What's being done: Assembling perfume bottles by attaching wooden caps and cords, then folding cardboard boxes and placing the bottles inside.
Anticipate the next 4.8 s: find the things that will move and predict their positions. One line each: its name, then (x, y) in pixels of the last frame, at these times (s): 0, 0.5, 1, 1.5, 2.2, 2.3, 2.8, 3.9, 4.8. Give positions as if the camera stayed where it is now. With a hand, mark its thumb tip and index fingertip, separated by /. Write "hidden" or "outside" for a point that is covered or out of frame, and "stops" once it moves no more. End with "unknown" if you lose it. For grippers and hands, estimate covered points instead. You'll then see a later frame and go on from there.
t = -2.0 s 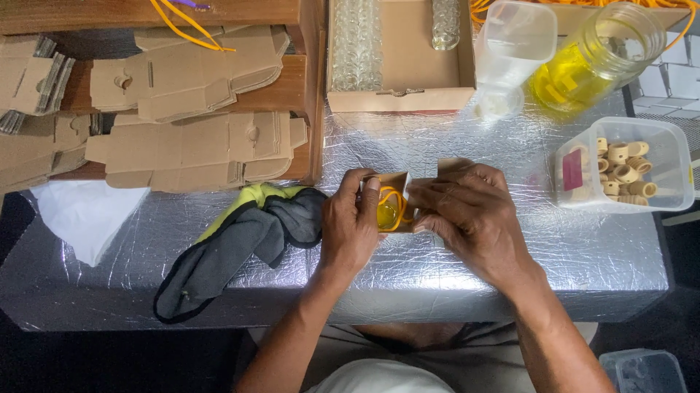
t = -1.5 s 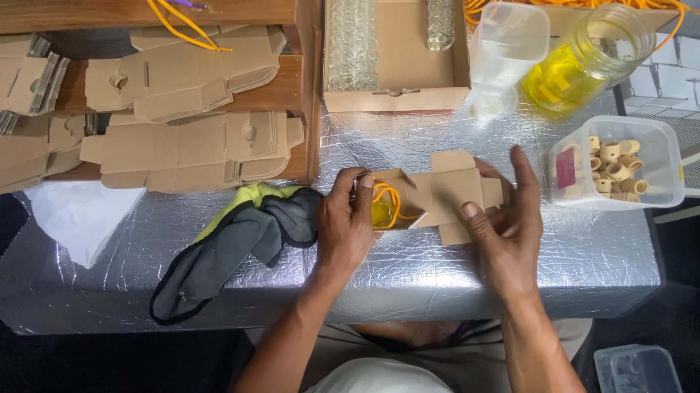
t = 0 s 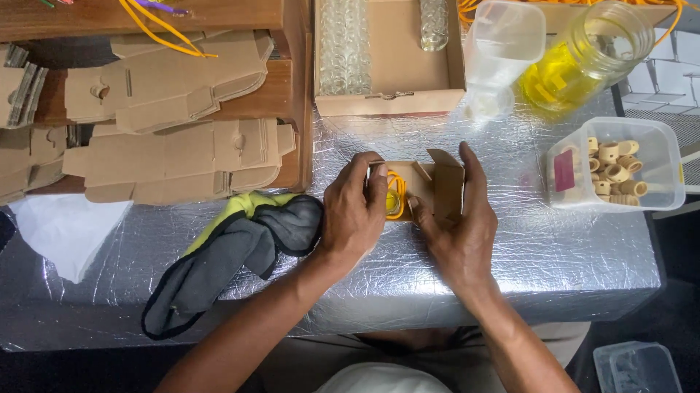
small white cardboard box with brown interior: (409, 191) (403, 186) (405, 155) (408, 162) (410, 164) (410, 163) (406, 163) (407, 156) (399, 158)
yellow perfume bottle with orange cord: (393, 199) (393, 192) (391, 162) (393, 164) (397, 167) (397, 168) hidden hidden hidden
left hand: (380, 166)/(383, 164) (381, 163)/(386, 162) (380, 139)/(388, 139) (388, 138)/(388, 136) (390, 140)/(391, 137) (391, 141)/(393, 136) (394, 143)/(396, 137) (388, 139)/(407, 125) (378, 136)/(401, 133)
right hand: (409, 201)/(468, 143) (399, 214)/(413, 146) (416, 230)/(413, 112) (418, 228)/(419, 129) (409, 222)/(422, 132) (409, 221)/(420, 131) (400, 218)/(394, 127) (397, 201)/(420, 107) (390, 209)/(406, 133)

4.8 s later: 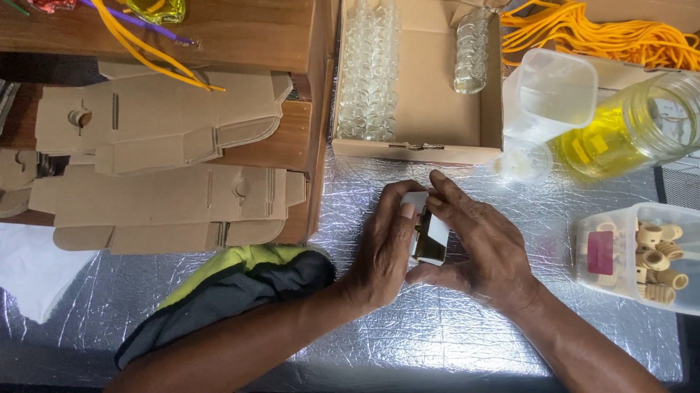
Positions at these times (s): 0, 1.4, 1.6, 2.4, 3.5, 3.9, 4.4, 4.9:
small white cardboard box with brown interior: (424, 227) (424, 229) (423, 229) (425, 227) (425, 226) (423, 224) (418, 229) (450, 244)
left hand: (406, 205)/(428, 195) (394, 202)/(425, 170) (392, 200)/(427, 170) (402, 201)/(420, 165) (405, 204)/(421, 165) (404, 205)/(421, 166) (428, 219)/(432, 166) (437, 235)/(454, 179)
right hand: (407, 280)/(435, 200) (419, 282)/(442, 217) (417, 283)/(439, 221) (422, 279)/(439, 219) (416, 271)/(429, 211) (416, 268)/(422, 206) (405, 287)/(412, 200) (466, 219)/(449, 188)

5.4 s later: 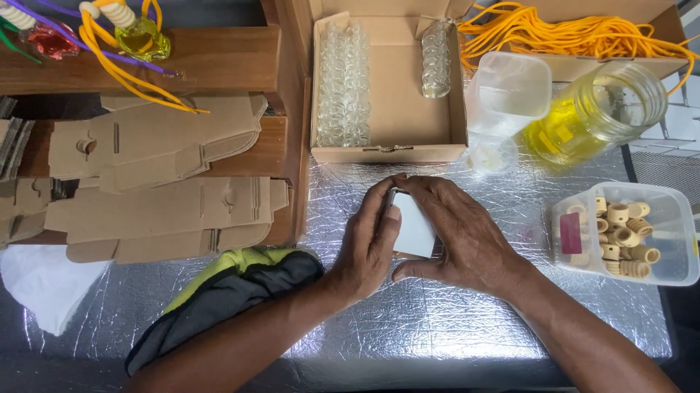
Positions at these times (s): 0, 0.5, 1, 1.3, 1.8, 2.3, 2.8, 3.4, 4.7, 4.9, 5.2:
small white cardboard box with brown interior: (412, 225) (411, 226) (396, 207) (392, 205) (387, 203) (394, 210) (410, 225) (406, 222) outside outside outside
left hand: (389, 217)/(402, 185) (400, 210)/(408, 174) (387, 199)/(390, 175) (389, 195)/(381, 172) (389, 199)/(375, 182) (390, 204)/(378, 186) (402, 219)/(397, 195) (403, 220)/(398, 194) (641, 340)/(679, 284) outside outside
right hand: (385, 276)/(393, 179) (388, 256)/(395, 186) (406, 244)/(409, 242) (412, 240)/(405, 244) (403, 236)/(397, 239) (404, 247)/(405, 234) (399, 261)/(400, 188) (404, 267)/(417, 184) outside outside outside

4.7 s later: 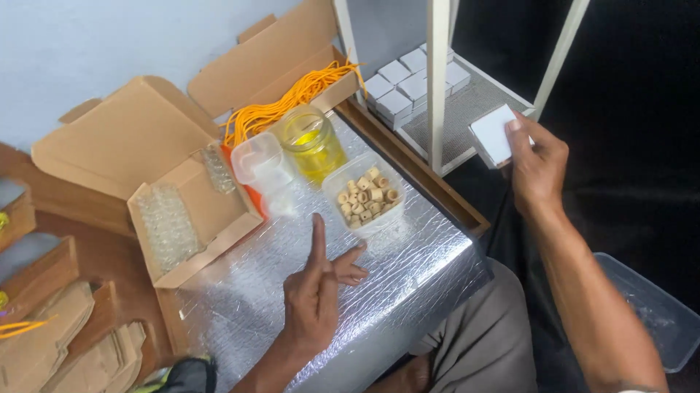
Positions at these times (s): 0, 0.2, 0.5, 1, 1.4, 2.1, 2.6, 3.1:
small white cardboard box with brown interior: (498, 136) (488, 98) (458, 77) (436, 73) (434, 70) (413, 80) stops
left hand: (328, 265)/(315, 222) (354, 232)/(359, 166) (397, 83)/(391, 93) (412, 75)/(424, 58) (398, 42)/(396, 51) (288, 281)/(317, 276) (239, 270)/(267, 297) (232, 251)/(254, 232)
right hand: (510, 123)/(503, 113) (500, 96)/(495, 80) (464, 79)/(471, 74) (444, 71)/(448, 67) (444, 68)/(452, 59) (272, 285)/(264, 264) (217, 303)/(213, 288) (217, 208)/(217, 210)

